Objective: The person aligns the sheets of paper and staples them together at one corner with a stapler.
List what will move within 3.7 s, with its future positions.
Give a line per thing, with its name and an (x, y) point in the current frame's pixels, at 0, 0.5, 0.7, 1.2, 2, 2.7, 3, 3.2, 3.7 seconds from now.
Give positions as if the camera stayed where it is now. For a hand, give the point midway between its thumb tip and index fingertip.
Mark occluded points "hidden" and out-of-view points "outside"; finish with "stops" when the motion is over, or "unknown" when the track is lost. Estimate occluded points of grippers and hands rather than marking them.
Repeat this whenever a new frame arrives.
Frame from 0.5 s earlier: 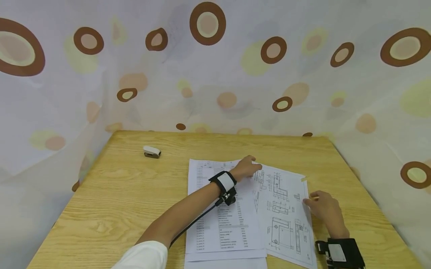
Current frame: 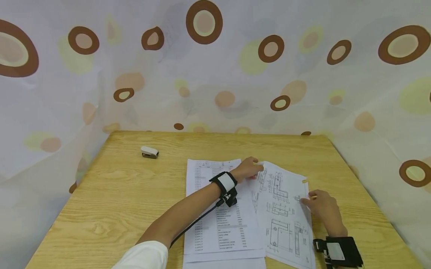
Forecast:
technical drawing sheet: (284, 212) (283, 210) (283, 210) (288, 201) (295, 192) (305, 181) (302, 177) stops
left hand: (264, 162) (266, 162) (268, 164) (273, 160) (266, 156) (274, 161) (271, 155) stops
right hand: (308, 196) (307, 196) (308, 195) (315, 194) (327, 182) (342, 174) (341, 169) stops

